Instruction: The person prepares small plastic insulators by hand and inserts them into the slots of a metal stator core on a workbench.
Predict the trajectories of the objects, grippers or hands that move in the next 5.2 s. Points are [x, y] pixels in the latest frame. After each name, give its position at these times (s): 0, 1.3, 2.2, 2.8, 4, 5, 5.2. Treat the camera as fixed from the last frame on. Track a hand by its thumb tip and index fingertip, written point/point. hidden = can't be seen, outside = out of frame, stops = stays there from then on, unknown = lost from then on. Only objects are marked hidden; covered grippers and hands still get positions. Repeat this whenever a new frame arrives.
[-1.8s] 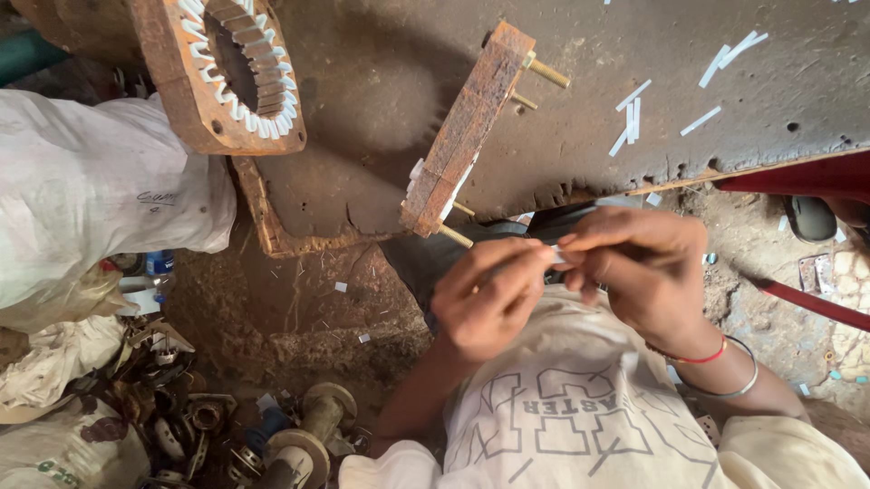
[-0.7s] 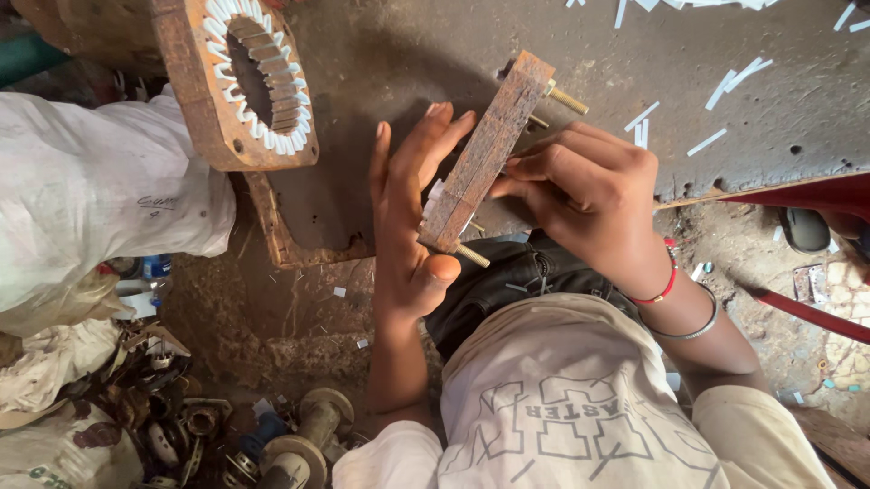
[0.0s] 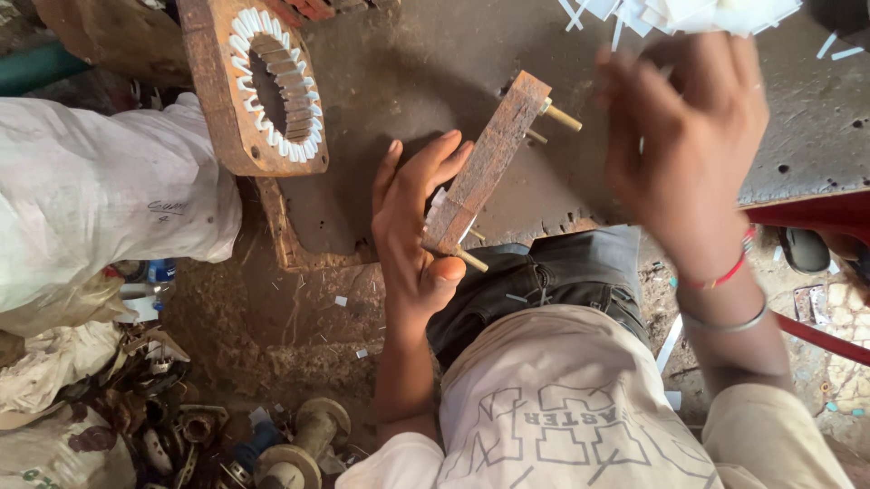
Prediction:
white plastic insulator: hidden [569, 269] [515, 149] hidden hidden hidden hidden
white plastic insulator: hidden hidden hidden hidden [556, 24] [549, 270] [546, 292]
left hand: [446, 268]/[444, 138] [558, 292]/[556, 275] [438, 130]/[457, 119] [472, 138]/[481, 127] [453, 121]/[457, 106] [544, 293]/[542, 282] [550, 304]/[532, 293]
right hand: [615, 102]/[605, 85] [590, 264]/[579, 254] [541, 165]/[528, 160] [517, 189]/[516, 172] [623, 119]/[589, 88] [574, 275]/[572, 267] [571, 298]/[561, 287]

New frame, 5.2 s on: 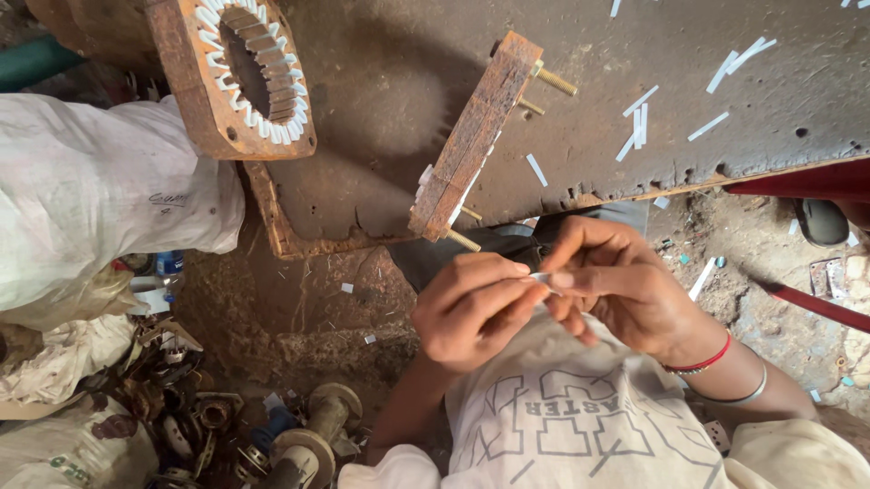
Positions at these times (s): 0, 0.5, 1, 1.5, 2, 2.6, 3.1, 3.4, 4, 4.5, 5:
white plastic insulator: [540, 277] [509, 137] [504, 120] hidden hidden hidden hidden hidden hidden hidden hidden
white plastic insulator: hidden hidden hidden hidden hidden [627, 29] [593, 175] [608, 205] [548, 266] [503, 274] [460, 190]
left hand: [543, 289]/[523, 278] [365, 141]/[372, 131] [454, 103]/[468, 88] [455, 107]/[472, 89] [461, 102]/[477, 87] [467, 221]/[460, 188] [453, 123]/[454, 141] [411, 103]/[409, 133] [527, 273]/[533, 256] [510, 292]/[487, 277] [416, 222]/[409, 164]
right hand: [567, 282]/[556, 272] [534, 144]/[529, 139] [525, 128]/[527, 130] [522, 109]/[562, 103] [529, 115]/[560, 113] [646, 86]/[613, 55] [581, 206]/[592, 187] [618, 211]/[633, 205] [573, 261]/[568, 255] [520, 285]/[521, 261] [481, 192]/[489, 187]

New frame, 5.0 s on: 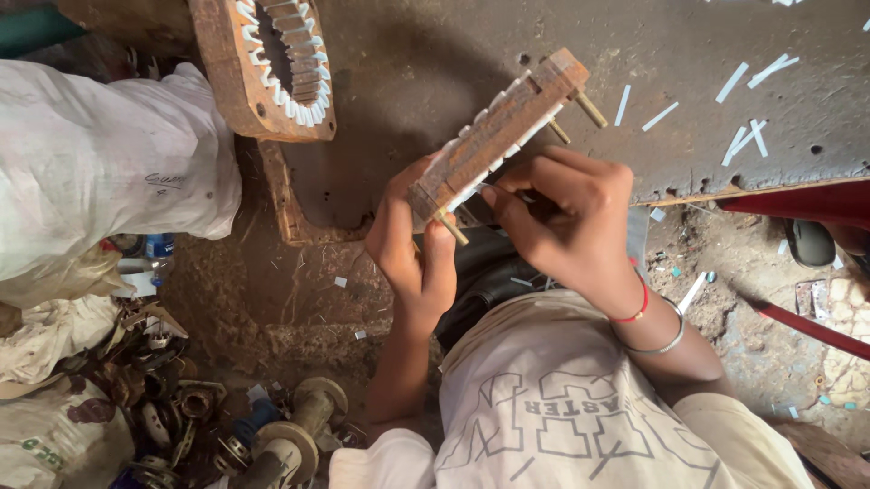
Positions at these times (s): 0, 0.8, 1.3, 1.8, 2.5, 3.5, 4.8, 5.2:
rusty stator core with bolts: [498, 134] [502, 145] [508, 144] [497, 138] [513, 122] [516, 133] [516, 133] [519, 126]
white plastic insulator: hidden hidden hidden hidden hidden [574, 250] [522, 177] [522, 167]
left hand: [439, 217]/[432, 158] [443, 221]/[429, 165] [453, 222]/[438, 164] [455, 225]/[444, 163] [455, 196]/[475, 154] [537, 277]/[538, 255] [462, 258]/[431, 184] [524, 228]/[466, 140]
right hand: [500, 192]/[510, 187] [484, 197]/[491, 195] [494, 187]/[526, 189] [488, 201]/[512, 217] [806, 26]/outside [613, 242]/[612, 244] [545, 185]/[546, 174] [527, 183]/[543, 170]

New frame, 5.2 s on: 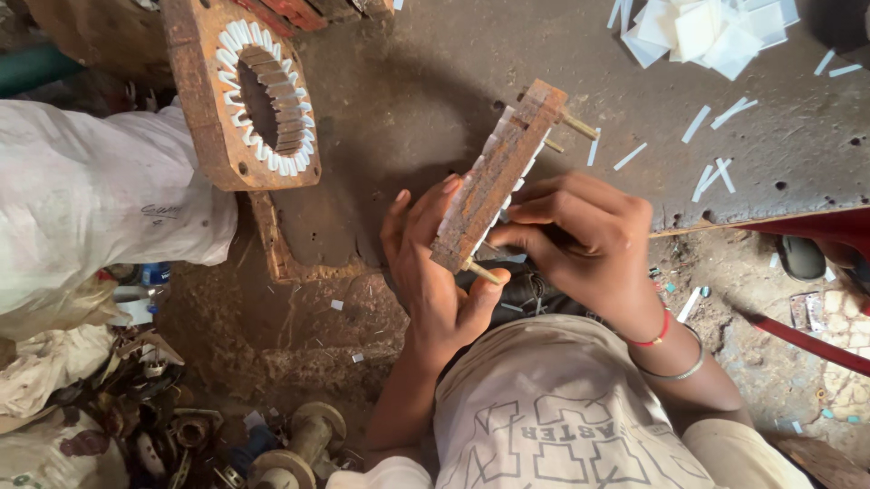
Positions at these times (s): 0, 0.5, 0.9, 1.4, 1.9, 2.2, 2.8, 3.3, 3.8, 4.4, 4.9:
white plastic insulator: hidden hidden hidden [603, 271] [560, 285] [571, 294] [514, 208] [509, 207] hidden hidden hidden
left hand: [505, 276]/[448, 188] [512, 231]/[438, 202] [502, 224]/[436, 205] [507, 305]/[504, 275] [537, 297]/[540, 278] [553, 320]/[564, 304] [437, 346]/[423, 283] [516, 283]/[454, 179] [529, 271]/[454, 177] [525, 244]/[453, 179] [519, 255]/[450, 189]
right hand: [510, 226]/[524, 216] [523, 217]/[548, 220] [752, 112]/[757, 82] [641, 257]/[645, 257] [575, 288]/[575, 277] [599, 302]/[593, 290] [533, 224]/[538, 213] [527, 211]/[522, 214] [530, 195]/[563, 203] [702, 162]/[694, 134] [729, 78]/[736, 58]

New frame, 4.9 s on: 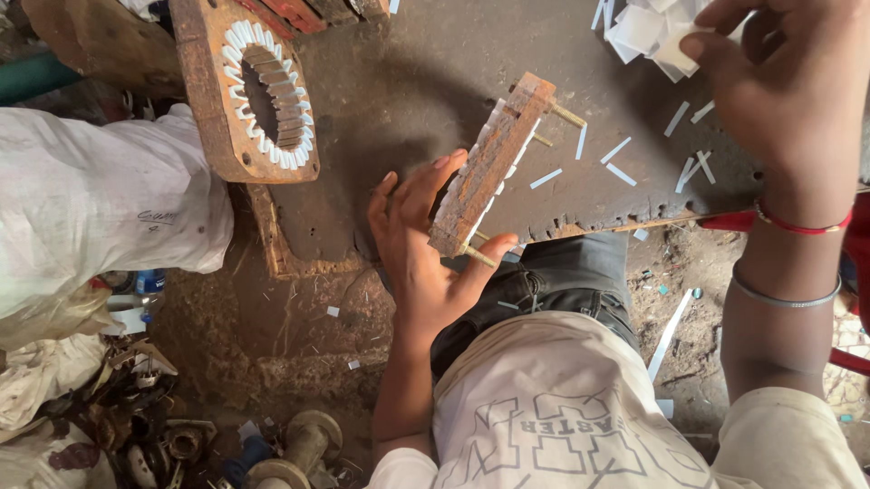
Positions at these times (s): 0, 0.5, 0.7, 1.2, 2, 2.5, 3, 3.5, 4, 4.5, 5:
white plastic insulator: hidden [627, 181] [532, 274] [550, 306] [516, 183] [524, 180] [522, 179] hidden hidden hidden hidden
white plastic insulator: hidden hidden hidden hidden hidden hidden hidden hidden [709, 27] [556, 269] [544, 284]
left hand: [512, 236]/[444, 170] [457, 293]/[450, 278] [511, 288]/[508, 267] [552, 326]/[541, 300] [441, 270]/[441, 138] [448, 268]/[460, 129] [453, 266]/[454, 135] [456, 262]/[448, 146] [429, 269]/[431, 160] [497, 300]/[497, 285] [543, 299]/[535, 271]
right hand: [709, 63]/[715, 43] [675, 190]/[675, 210] [545, 283]/[559, 278] [572, 293]/[569, 284] [549, 188]/[531, 186] [527, 189]/[553, 180] [537, 176]/[560, 182] [718, 81]/[718, 53] [742, 34]/[745, 34] [584, 268]/[595, 272] [567, 284]/[564, 274]

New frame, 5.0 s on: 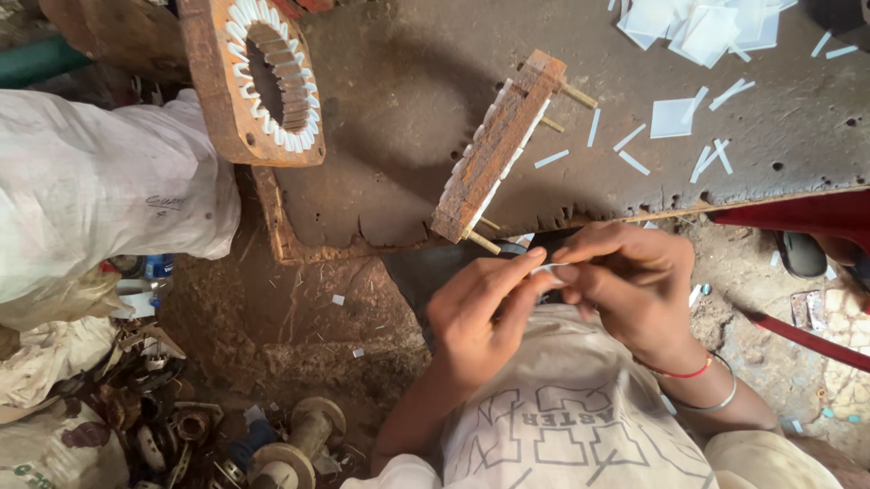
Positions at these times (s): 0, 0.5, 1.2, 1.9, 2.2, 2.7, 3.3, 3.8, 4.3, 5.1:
white plastic insulator: [548, 268] [539, 271] [530, 139] [528, 147] hidden hidden hidden hidden hidden hidden
white plastic insulator: [672, 118] [672, 118] [672, 118] [672, 118] [675, 107] [582, 258] [572, 265] [543, 266] [541, 128] hidden
left hand: [546, 282]/[539, 252] [535, 295]/[517, 277] [482, 113]/[494, 101] [487, 116]/[497, 103] [469, 112]/[471, 92] [534, 269]/[531, 252] [552, 272]/[557, 249] [540, 289]/[522, 275] [476, 112]/[487, 87] [479, 116]/[494, 95]
right hand: [571, 269]/[568, 259] [555, 272]/[563, 249] [552, 150]/[550, 141] [575, 134]/[591, 135] [658, 150]/[673, 107] [588, 259]/[597, 246] [592, 270]/[586, 259] [555, 274]/[566, 253] [562, 141]/[544, 135] [540, 119]/[573, 106]

